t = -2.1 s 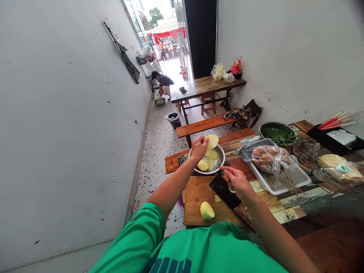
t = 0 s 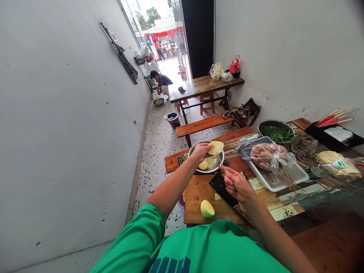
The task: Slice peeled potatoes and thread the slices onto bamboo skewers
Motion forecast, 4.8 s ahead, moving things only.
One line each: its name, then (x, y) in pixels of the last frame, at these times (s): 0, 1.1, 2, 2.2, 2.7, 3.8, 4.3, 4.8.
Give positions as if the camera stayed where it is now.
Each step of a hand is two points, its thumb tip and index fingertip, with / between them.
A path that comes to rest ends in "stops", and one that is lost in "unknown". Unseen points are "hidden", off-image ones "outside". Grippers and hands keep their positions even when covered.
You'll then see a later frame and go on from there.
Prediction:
bamboo skewer: (229, 179) (232, 177) (236, 184) (236, 185) (233, 184) (240, 176) (240, 180) (241, 184)
round potato slice: (216, 148) hidden (218, 149) (218, 150) (220, 151) (234, 166) (236, 172) (237, 177)
right hand: (224, 172)/(217, 168) (225, 168)/(222, 164) (225, 167)/(219, 165) (225, 167)/(221, 166) (224, 163)/(221, 166) (238, 174)/(234, 177) unknown

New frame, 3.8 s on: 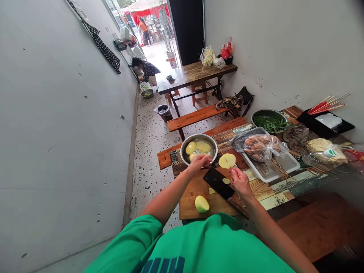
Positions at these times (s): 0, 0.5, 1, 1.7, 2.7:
bamboo skewer: (233, 171) (234, 174) (235, 178) (220, 180) (218, 177)
round potato slice: (227, 161) (229, 166) (231, 172) (215, 173) (214, 169)
left hand: (209, 156)/(211, 159) (206, 156)/(209, 155) (203, 153)/(203, 152) (197, 150)/(194, 150) (194, 146)/(193, 146)

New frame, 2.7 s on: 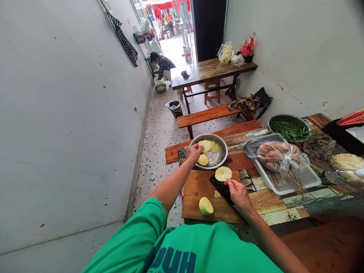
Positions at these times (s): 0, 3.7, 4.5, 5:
round potato slice: (205, 146) (210, 138) stops
left hand: (204, 146)/(203, 146) (208, 141)/(206, 139) (210, 141)/(209, 142) (208, 139)/(209, 139)
right hand: (228, 181)/(223, 184) (232, 183)/(230, 181) (231, 184)/(227, 186) (231, 181)/(226, 181)

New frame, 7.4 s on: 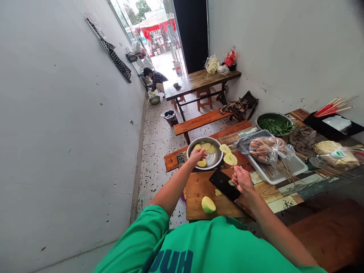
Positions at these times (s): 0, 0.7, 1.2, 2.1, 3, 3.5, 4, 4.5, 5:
bamboo skewer: (234, 167) (242, 175) (242, 172) (228, 178) (226, 176) (226, 173) (223, 173) (224, 174) (228, 175)
round potato slice: (230, 159) (239, 171) (239, 166) (224, 171) (223, 169) (223, 167) (220, 168) (221, 168) (224, 169)
round potato slice: (225, 149) (232, 162) (232, 158) (215, 162) (215, 159) (215, 157) (211, 157) (213, 157) (215, 158)
right hand: (235, 166)/(232, 170) (244, 177)/(241, 180) (244, 172)/(241, 175) (230, 180)/(227, 181) (228, 180)/(226, 179) (227, 176)/(225, 176) (225, 176)/(223, 178) (226, 182)/(223, 177) (230, 178)/(227, 178)

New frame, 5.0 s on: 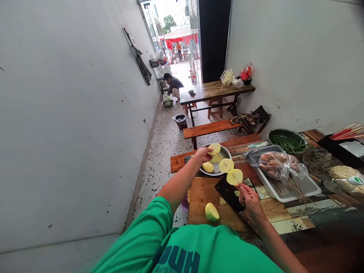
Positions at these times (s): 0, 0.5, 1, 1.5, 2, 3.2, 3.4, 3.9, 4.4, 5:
bamboo skewer: (238, 184) (239, 185) (238, 183) (238, 181) (240, 178) (238, 177) (238, 172) (239, 174) (237, 176) (236, 179)
round potato slice: (234, 177) (236, 179) (235, 177) (235, 175) (238, 172) (235, 170) (236, 165) (235, 166) (232, 168) (233, 170)
round potato slice: (226, 165) (228, 167) (227, 163) (227, 161) (230, 158) (228, 158) (229, 152) (227, 155) stops
round potato slice: (214, 149) (216, 150) (219, 144) (218, 142) (220, 141) (222, 143) (225, 142) (222, 145) stops
left hand: (214, 151)/(211, 149) (214, 152)/(215, 149) (217, 147)/(216, 143) (217, 144)/(216, 142) (218, 143)/(218, 141) (218, 142)/(218, 143) (223, 143)/(220, 144) (220, 144)/(219, 146) (217, 145)/(217, 146) (226, 146)/(227, 148)
right hand: (240, 186)/(236, 187) (241, 188)/(239, 187) (240, 187)/(237, 185) (239, 184)/(236, 183) (240, 185)/(238, 183) (241, 181)/(235, 181) (240, 176)/(235, 176) (240, 178)/(235, 177) (237, 181)/(232, 179) (237, 182)/(235, 183)

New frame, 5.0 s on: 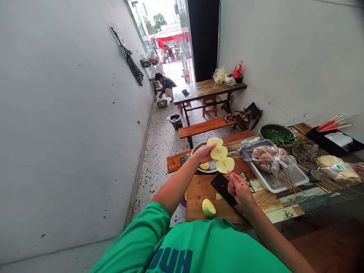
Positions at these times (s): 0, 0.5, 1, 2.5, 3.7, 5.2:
bamboo skewer: (229, 173) (229, 174) (229, 174) (224, 173) (226, 174) (219, 169)
round potato slice: (225, 165) (226, 166) (226, 167) (221, 165) (222, 167) (215, 164)
round potato slice: (219, 152) (218, 154) (220, 154) (216, 154) (216, 156) (211, 159)
round potato slice: (215, 143) (214, 145) (216, 144) (212, 145) (213, 145) (207, 155)
left hand: (218, 143)/(219, 145) (217, 146)/(216, 147) (219, 146)/(218, 147) (215, 145)/(214, 146) (207, 142)/(207, 148) (201, 172)/(202, 172)

